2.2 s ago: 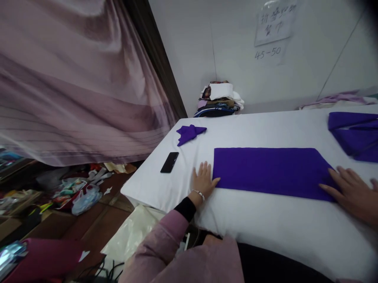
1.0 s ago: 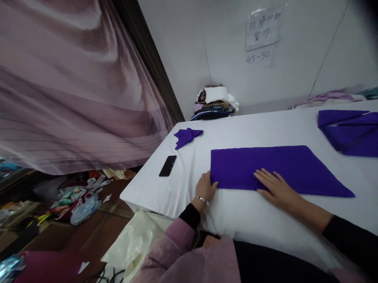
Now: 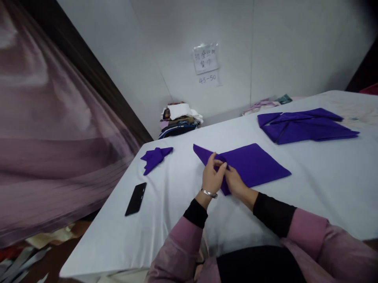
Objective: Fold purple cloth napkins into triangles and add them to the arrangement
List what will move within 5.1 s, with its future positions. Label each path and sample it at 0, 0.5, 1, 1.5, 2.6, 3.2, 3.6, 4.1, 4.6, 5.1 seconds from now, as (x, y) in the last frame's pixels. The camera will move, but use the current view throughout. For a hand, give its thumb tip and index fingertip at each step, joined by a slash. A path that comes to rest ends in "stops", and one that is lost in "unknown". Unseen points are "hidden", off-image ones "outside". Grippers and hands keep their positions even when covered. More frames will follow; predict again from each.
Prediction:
left hand: (223, 166)/(216, 154) (244, 190)/(245, 179) (245, 188)/(245, 186) (245, 189)/(245, 191) (226, 151)/(226, 147) (221, 154)/(222, 149) (221, 154)/(222, 149) (259, 198)/(256, 180) (263, 205)/(253, 181) (265, 205)/(255, 180)
right hand: (220, 166)/(217, 163) (273, 166)/(271, 164) (269, 163)/(266, 154) (276, 167)/(274, 157) (280, 168)/(277, 155) (278, 167)/(275, 157) (280, 168)/(277, 158) (264, 187)/(257, 172) (268, 195)/(260, 176) (247, 188)/(238, 173)

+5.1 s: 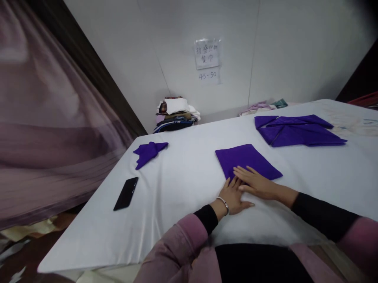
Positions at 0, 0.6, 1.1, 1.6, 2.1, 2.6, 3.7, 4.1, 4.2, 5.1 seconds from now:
purple cloth napkin: (246, 161) (246, 161) (246, 161) (246, 161) (246, 161) (246, 161) (246, 161) (246, 161) (242, 164) (222, 167)
left hand: (256, 205)/(248, 181) (257, 206)/(247, 182) (251, 204)/(247, 187) (254, 204)/(246, 181) (254, 204)/(246, 182) (253, 203)/(245, 182) (250, 201)/(245, 181) (243, 192)/(242, 179) (237, 189)/(241, 180) (198, 181)/(203, 173)
right hand: (240, 188)/(232, 173) (221, 172)/(214, 163) (213, 161)/(210, 153) (223, 177)/(216, 166) (216, 168)/(212, 159) (214, 156)/(212, 148) (226, 162)/(225, 153) (256, 167)/(249, 159) (267, 174)/(257, 166) (235, 199)/(223, 191)

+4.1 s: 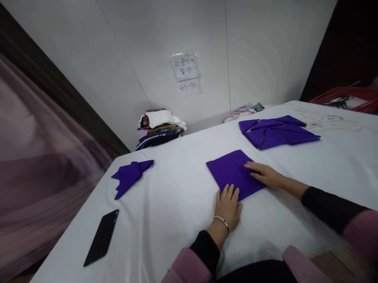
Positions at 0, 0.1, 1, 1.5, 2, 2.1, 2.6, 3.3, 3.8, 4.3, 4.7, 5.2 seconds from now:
purple cloth napkin: (235, 173) (236, 174) (216, 183) (216, 180) (217, 179) (218, 180) (217, 180) (215, 181) stops
left hand: (242, 205)/(239, 190) (236, 203)/(238, 191) (192, 201)/(197, 191) (224, 210)/(228, 200) (222, 208)/(226, 206) (225, 210)/(228, 205) (226, 213)/(230, 209) (212, 212)/(214, 206) (194, 203)/(196, 198) (188, 196)/(187, 188) (183, 186)/(183, 182) (181, 185)/(184, 183)
right hand: (250, 174)/(242, 166) (262, 180)/(251, 173) (236, 216)/(221, 210) (246, 167)/(241, 162) (245, 167)/(239, 163) (245, 166)/(240, 162) (241, 169)/(237, 163) (233, 187)/(226, 181) (222, 215)/(215, 203) (221, 205)/(217, 207) (222, 207)/(215, 210) (225, 210)/(215, 211)

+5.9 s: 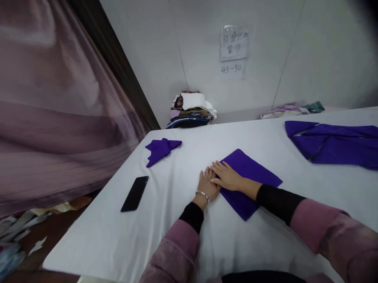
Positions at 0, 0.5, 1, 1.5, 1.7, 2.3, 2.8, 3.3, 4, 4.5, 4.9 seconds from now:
purple cloth napkin: (246, 181) (246, 181) (246, 181) (246, 181) (246, 181) (249, 181) (249, 179) (232, 184) (230, 182) stops
left hand: (220, 182)/(216, 168) (222, 182)/(216, 170) (223, 181)/(216, 170) (222, 180)/(216, 169) (222, 179)/(216, 166) (241, 211)/(243, 210) (237, 210)/(240, 209) (212, 201)/(217, 196) (239, 205)/(240, 206) (248, 217)/(246, 207) (245, 207)/(245, 207)
right hand: (211, 180)/(210, 167) (221, 167)/(220, 158) (233, 155)/(236, 149) (238, 190)/(235, 175) (272, 171)/(269, 165) (283, 173)/(278, 168) (283, 175)/(276, 169) (268, 188)/(260, 183) (257, 204)/(247, 200) (255, 205)/(248, 204) (257, 210)/(246, 203)

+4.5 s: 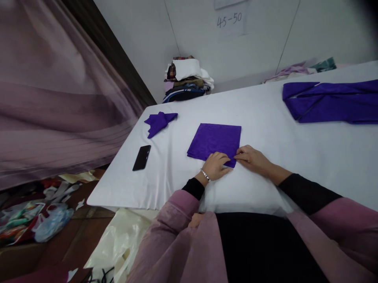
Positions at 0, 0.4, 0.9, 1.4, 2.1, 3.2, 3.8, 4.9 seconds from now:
purple cloth napkin: (216, 141) (215, 141) (215, 140) (222, 145) (222, 150) (225, 153) (226, 155) (225, 157)
left hand: (231, 168)/(230, 162) (229, 162)/(230, 163) (231, 163)/(229, 158) (225, 165)/(225, 162) (192, 158)/(192, 159) (192, 161)/(194, 163) (193, 162)/(193, 163) (194, 165)/(194, 166)
right hand: (238, 159)/(232, 160) (239, 162)/(230, 158) (234, 157)/(230, 157) (237, 153)/(236, 156) (239, 166)/(235, 163) (255, 135)/(252, 134) (247, 134)/(245, 136) (212, 139)/(209, 131)

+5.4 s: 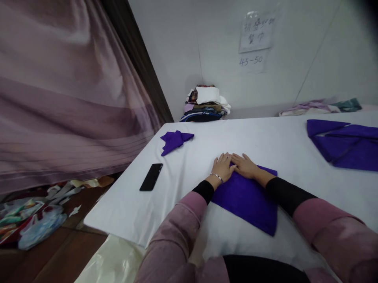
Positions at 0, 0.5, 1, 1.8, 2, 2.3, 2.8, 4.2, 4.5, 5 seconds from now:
purple cloth napkin: (248, 195) (248, 195) (248, 195) (247, 187) (247, 186) (253, 200) (243, 188) stops
left hand: (234, 166)/(231, 156) (240, 168)/(231, 157) (240, 167)/(231, 157) (253, 216)/(253, 213) (256, 214)/(256, 215) (257, 244)/(251, 215) (221, 205)/(216, 188) (212, 210)/(214, 206) (213, 210)/(214, 211) (218, 205)/(217, 197)
right hand: (230, 167)/(226, 157) (244, 171)/(241, 160) (276, 182)/(271, 168) (280, 223)/(265, 207) (276, 220)/(262, 205) (277, 218)/(266, 214) (247, 174)/(243, 170) (247, 175)/(245, 166) stops

